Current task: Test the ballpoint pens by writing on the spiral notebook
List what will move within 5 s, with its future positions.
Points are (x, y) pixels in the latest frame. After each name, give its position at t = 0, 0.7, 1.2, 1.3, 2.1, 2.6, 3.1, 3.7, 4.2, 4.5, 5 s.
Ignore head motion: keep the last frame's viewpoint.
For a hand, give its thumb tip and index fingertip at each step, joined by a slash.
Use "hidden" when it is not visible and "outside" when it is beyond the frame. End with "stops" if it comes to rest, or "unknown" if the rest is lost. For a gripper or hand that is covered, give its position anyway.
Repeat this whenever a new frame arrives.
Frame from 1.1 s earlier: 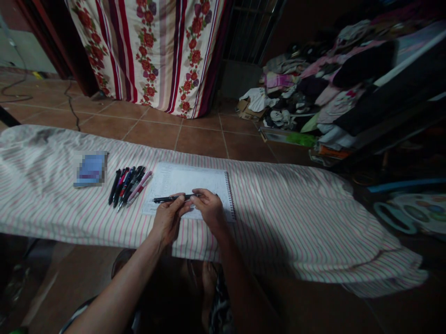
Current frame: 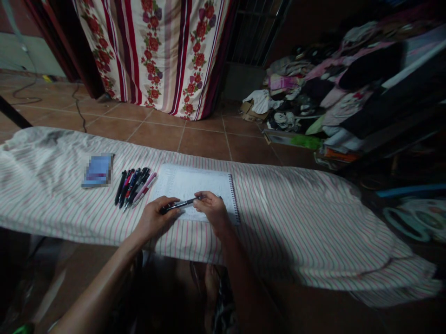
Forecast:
thin ink refill: hidden hidden (197, 196) (201, 195) (194, 189) (187, 197) stops
black pen grip sleeve: (190, 201) (188, 200) (183, 202) (182, 201) (179, 201) (177, 201) (176, 201) (183, 205) stops
left hand: (180, 210)/(180, 202) (175, 208)/(178, 204) (171, 209)/(174, 205) (170, 209)/(173, 206) (168, 208)/(171, 204) (168, 208)/(170, 205) (168, 208)/(170, 205) (172, 212)/(175, 209) (174, 211)/(177, 208) (174, 211)/(178, 208) (177, 215)/(180, 209)
right hand: (193, 201)/(195, 196) (199, 194)/(199, 196) (210, 189)/(210, 192) (213, 188)/(214, 191) (203, 189)/(205, 191) (197, 192)/(199, 190) (194, 197)/(193, 194) (192, 199)/(191, 201) (189, 199)/(190, 201) stops

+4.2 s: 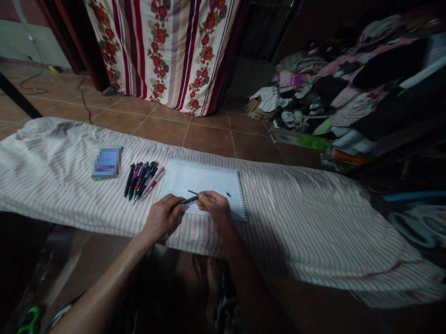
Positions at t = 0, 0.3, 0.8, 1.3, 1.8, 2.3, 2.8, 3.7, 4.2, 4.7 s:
black pen grip sleeve: (192, 199) (193, 199) (192, 200) (202, 195) (219, 186) (227, 188) stops
left hand: (184, 205)/(186, 202) (184, 205)/(187, 203) (186, 209)/(188, 204) (186, 208)/(187, 206) (187, 207)/(187, 206) (187, 207)/(187, 206) (188, 207)/(188, 206) (189, 207)/(190, 208) (190, 209)/(191, 209) (189, 209)/(191, 205)
right hand: (199, 194)/(199, 196) (200, 195)/(199, 194) (198, 198)/(196, 195) (206, 194)/(205, 190) (222, 188)/(224, 185) (231, 190)/(231, 188) (231, 193)/(230, 189) (198, 198)/(197, 205) stops

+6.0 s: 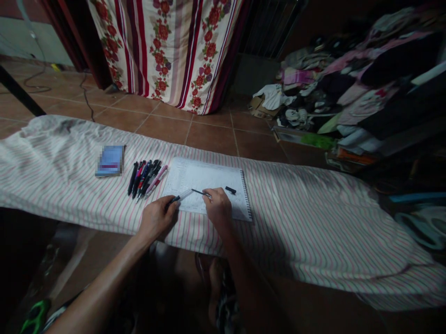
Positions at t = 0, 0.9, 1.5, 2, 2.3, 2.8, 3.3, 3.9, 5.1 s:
black pen barrel: (175, 199) (174, 197) (179, 196) (183, 197) (185, 200) stops
thin ink refill: (200, 192) (207, 188) (213, 185) (221, 185) (223, 185) (226, 185) (222, 186) (208, 191) (198, 195)
left hand: (177, 202)/(176, 199) (175, 200)/(174, 196) (179, 200)/(179, 195) (182, 201)/(182, 196) (186, 203)/(186, 199) (187, 205)/(188, 201) stops

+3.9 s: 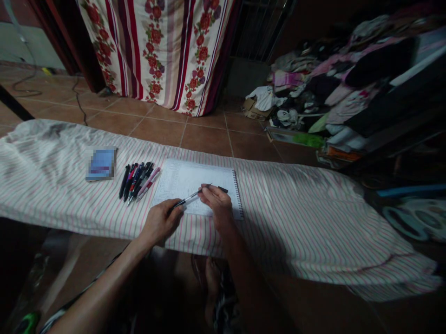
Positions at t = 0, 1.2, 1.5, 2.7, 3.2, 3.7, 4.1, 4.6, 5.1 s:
thin ink refill: (199, 191) (189, 196) (188, 197) (193, 195) (189, 193) (192, 193) stops
black pen grip sleeve: (223, 189) (223, 189) (223, 189) (223, 189) (223, 189) (223, 189) (223, 189) (224, 188) (228, 180)
right hand: (203, 187)/(202, 186) (194, 190)/(187, 192) (193, 191)/(189, 192) (200, 188)/(195, 188) (223, 186)/(223, 183) (234, 194)/(229, 189) (231, 193)/(228, 188) (230, 192)/(227, 190) (232, 185)/(230, 181)

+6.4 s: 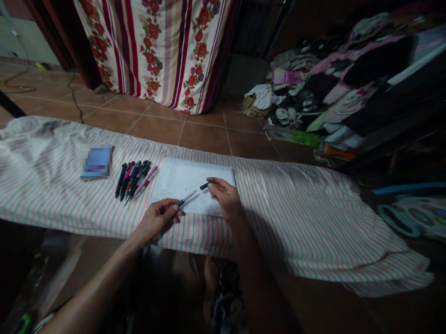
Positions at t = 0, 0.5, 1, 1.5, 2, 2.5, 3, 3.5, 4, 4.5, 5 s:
black pen barrel: (178, 204) (179, 204) (179, 204) (179, 204) (176, 203) (176, 204) (174, 203) (175, 203) (175, 212) stops
black pen grip sleeve: (204, 186) (200, 187) (197, 190) (191, 194) (185, 195) (185, 196) (184, 194) (184, 194) (186, 197) stops
left hand: (182, 207)/(181, 205) (182, 207)/(182, 205) (182, 207)/(182, 205) (182, 206)/(183, 204) (181, 206)/(182, 202) (181, 205)/(183, 206) (178, 205)/(182, 206) (181, 203)/(183, 209) (181, 203)/(185, 215) stops
right hand: (208, 185)/(207, 181) (204, 186)/(203, 182) (201, 189)/(201, 183) (195, 192)/(195, 186) (190, 194)/(190, 188) (189, 194)/(188, 191) (186, 192)/(187, 193) (187, 192)/(185, 189) (188, 190)/(191, 197) stops

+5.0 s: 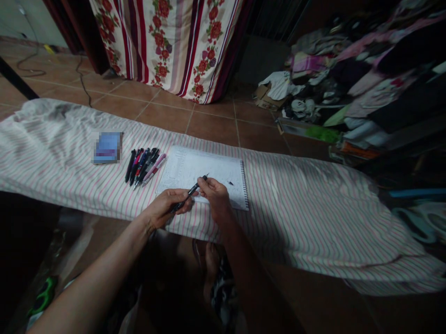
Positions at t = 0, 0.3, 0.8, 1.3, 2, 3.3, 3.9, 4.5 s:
black pen barrel: (183, 201) (184, 199) (187, 197) (187, 197) stops
small pen tip cone: (231, 183) (231, 183) (231, 183) (231, 183) hidden hidden (226, 170) (216, 176)
right hand: (198, 179)/(200, 186) (199, 178)/(196, 178) (197, 180)/(199, 187) (202, 180)/(198, 181) (210, 177)/(209, 177) unknown

